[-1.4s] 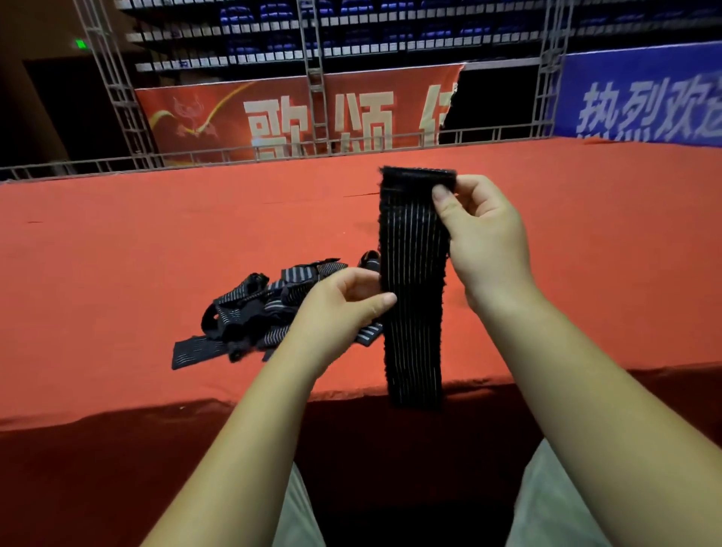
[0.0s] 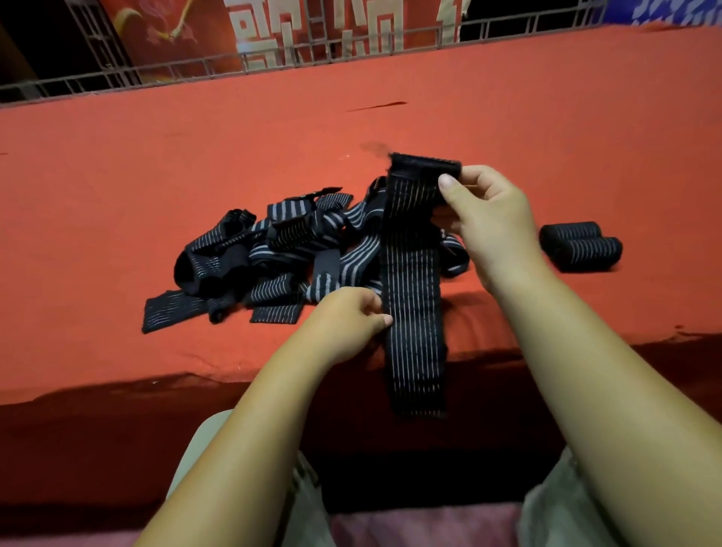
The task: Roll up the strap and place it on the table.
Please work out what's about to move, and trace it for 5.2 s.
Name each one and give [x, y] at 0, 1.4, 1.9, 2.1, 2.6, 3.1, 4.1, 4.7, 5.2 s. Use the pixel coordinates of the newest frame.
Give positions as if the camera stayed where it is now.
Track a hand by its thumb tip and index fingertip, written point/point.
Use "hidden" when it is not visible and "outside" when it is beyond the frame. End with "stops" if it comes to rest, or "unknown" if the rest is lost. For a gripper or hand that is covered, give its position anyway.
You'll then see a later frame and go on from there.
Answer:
left hand: [386, 316]/[376, 324] [387, 204]/[388, 189] [388, 204]/[383, 189] [385, 213]/[387, 196] [388, 211]/[389, 194] [391, 207]/[385, 195] [386, 214]/[385, 200] [385, 201]/[380, 201] [375, 196]/[376, 197]
right hand: [442, 178]/[438, 184] [425, 195]/[420, 191] [420, 198]/[410, 191] [420, 204]/[410, 191] [419, 207]/[411, 193] [415, 202]/[407, 194] [415, 209]/[407, 190] [417, 201]/[415, 178] [419, 201]/[420, 185]

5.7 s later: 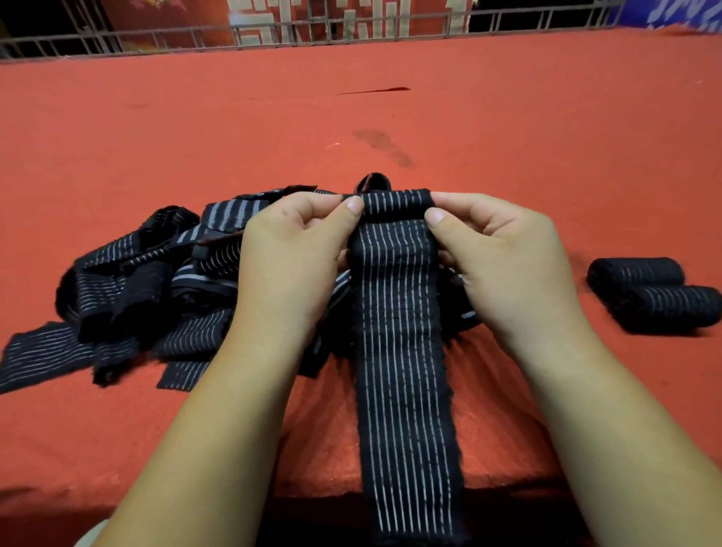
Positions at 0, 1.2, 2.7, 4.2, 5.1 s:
black strap with thin white stripes: [402, 338] [410, 335] [412, 332] [411, 307] [419, 296]
left hand: [354, 206]/[361, 211] [382, 234]/[375, 180] [396, 227]/[386, 197] [383, 222]/[383, 205] [407, 222]/[419, 197]
right hand: [437, 217]/[425, 203] [446, 219]/[441, 194] [440, 226]/[438, 194] [442, 228]/[432, 208] [453, 215]/[439, 197]

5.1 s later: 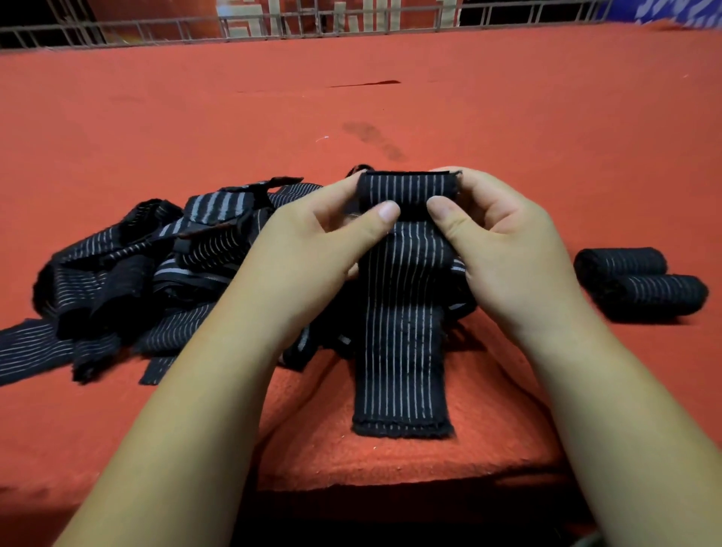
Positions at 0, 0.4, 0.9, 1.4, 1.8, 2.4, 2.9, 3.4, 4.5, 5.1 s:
black strap with thin white stripes: [404, 288] [396, 284] [390, 278] [395, 254] [398, 256] [405, 246] [415, 234] stops
left hand: [391, 212]/[403, 186] [383, 226]/[380, 163] [375, 216]/[382, 183] [371, 197]/[373, 181] [380, 200]/[378, 182] [377, 214]/[398, 185] [398, 219]/[398, 175] [383, 203]/[388, 173] [370, 214]/[374, 189] [377, 225]/[383, 209]
right hand: [438, 205]/[424, 187] [427, 220]/[426, 180] [435, 197]/[424, 180] [435, 202]/[428, 171] [433, 214]/[429, 169] [435, 205]/[425, 174] [439, 210]/[441, 162] [438, 197]/[426, 182] [449, 194]/[420, 190] [450, 212]/[446, 176]

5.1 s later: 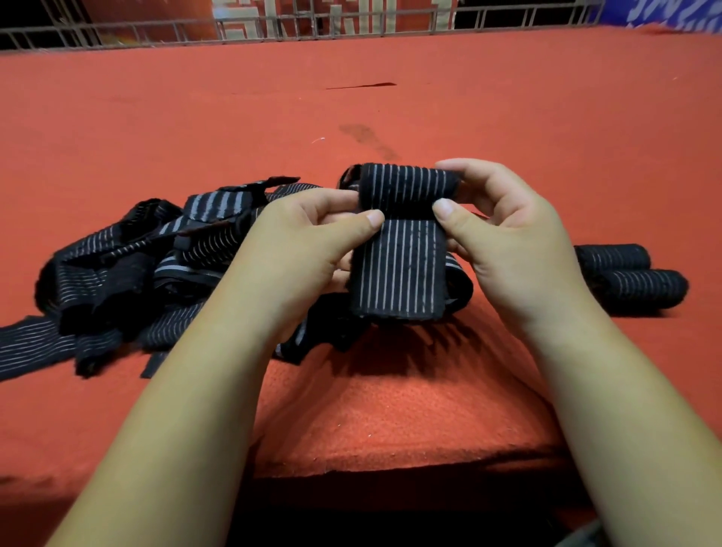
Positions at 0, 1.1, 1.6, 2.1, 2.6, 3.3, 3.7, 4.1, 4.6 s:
black strap with thin white stripes: [403, 231] [391, 221] [396, 230] [403, 229] [396, 227] [405, 211] [415, 207] [434, 207] [512, 222]
left hand: [371, 222]/[377, 207] [354, 184]/[360, 171] [357, 208]/[376, 176] [373, 219]/[379, 176] [367, 242]/[362, 191] [376, 222]/[371, 205] [384, 234]/[377, 199] [413, 231]/[413, 186] [490, 243]/[484, 199]
right hand: [441, 209]/[437, 174] [430, 201]/[432, 174] [432, 213]/[432, 168] [440, 204]/[441, 182] [434, 212]/[424, 204] [436, 223]/[432, 189] [453, 209]/[448, 187] [471, 221]/[469, 183] [552, 229]/[550, 201]

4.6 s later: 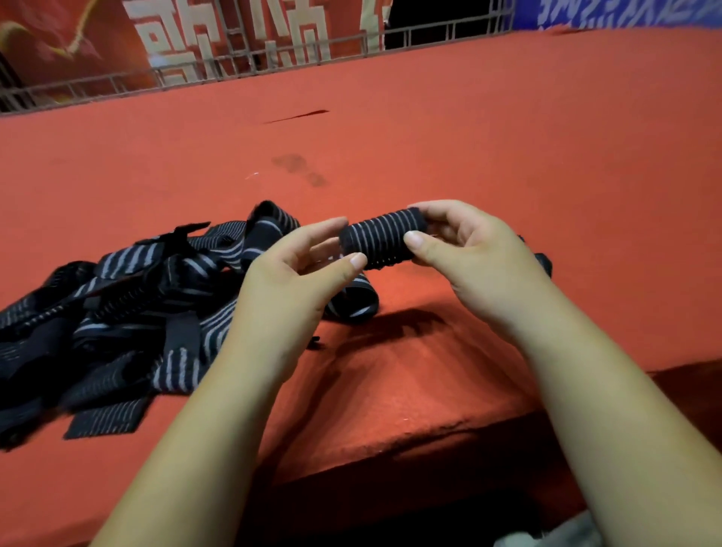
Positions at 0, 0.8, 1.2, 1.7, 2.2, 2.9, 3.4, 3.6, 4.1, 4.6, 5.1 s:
black strap with thin white stripes: [382, 237] [529, 294] [525, 297] [527, 297] [494, 312] stops
black strap with thin white stripes: [111, 389] [111, 389] [111, 389] [111, 389] [111, 389] [111, 389] [111, 389] [106, 388] [92, 376] [108, 354] [134, 294]
left hand: [357, 260]/[347, 223] [506, 309]/[494, 292] [507, 314]/[499, 293] [510, 309]/[487, 296] [355, 298]/[354, 285] [67, 329]/[71, 292] [27, 403]/[11, 392] [34, 412]/[26, 404] [34, 368]/[29, 355] [44, 379]/[37, 336] [71, 371]/[62, 324]
right hand: [412, 239]/[407, 214] [559, 288]/[557, 279] [554, 292]/[554, 284] [561, 278]/[568, 268] [432, 234]/[435, 243] [188, 278]/[186, 287] [122, 348]/[107, 347] [111, 386]/[90, 377] [84, 348]/[47, 348] [96, 335]/[75, 334] [141, 267]/[124, 261]

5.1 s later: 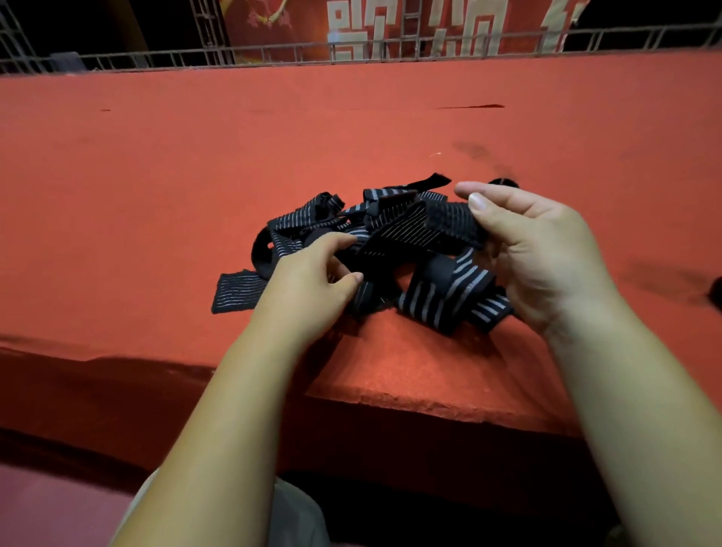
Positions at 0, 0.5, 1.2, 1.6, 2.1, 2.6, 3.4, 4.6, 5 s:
black strap with thin white stripes: [417, 228] [445, 177] [440, 304] [430, 307] [409, 329] [422, 320] [429, 303] [484, 324] [508, 316]
left hand: [359, 273]/[359, 235] [379, 212]/[382, 222] [433, 255]/[453, 198] [417, 235]/[412, 225] [306, 276]/[306, 279] [335, 286]/[350, 285] [393, 212]/[399, 200] [388, 230]/[384, 228] [386, 252]/[420, 236]
right hand: [470, 205]/[457, 196] [529, 211]/[518, 152] [495, 224]/[487, 208] [456, 212]/[457, 241] [398, 254]/[413, 278] [437, 229]/[443, 250] [453, 245]/[436, 249] [579, 221]/[555, 232] [626, 219]/[597, 237]

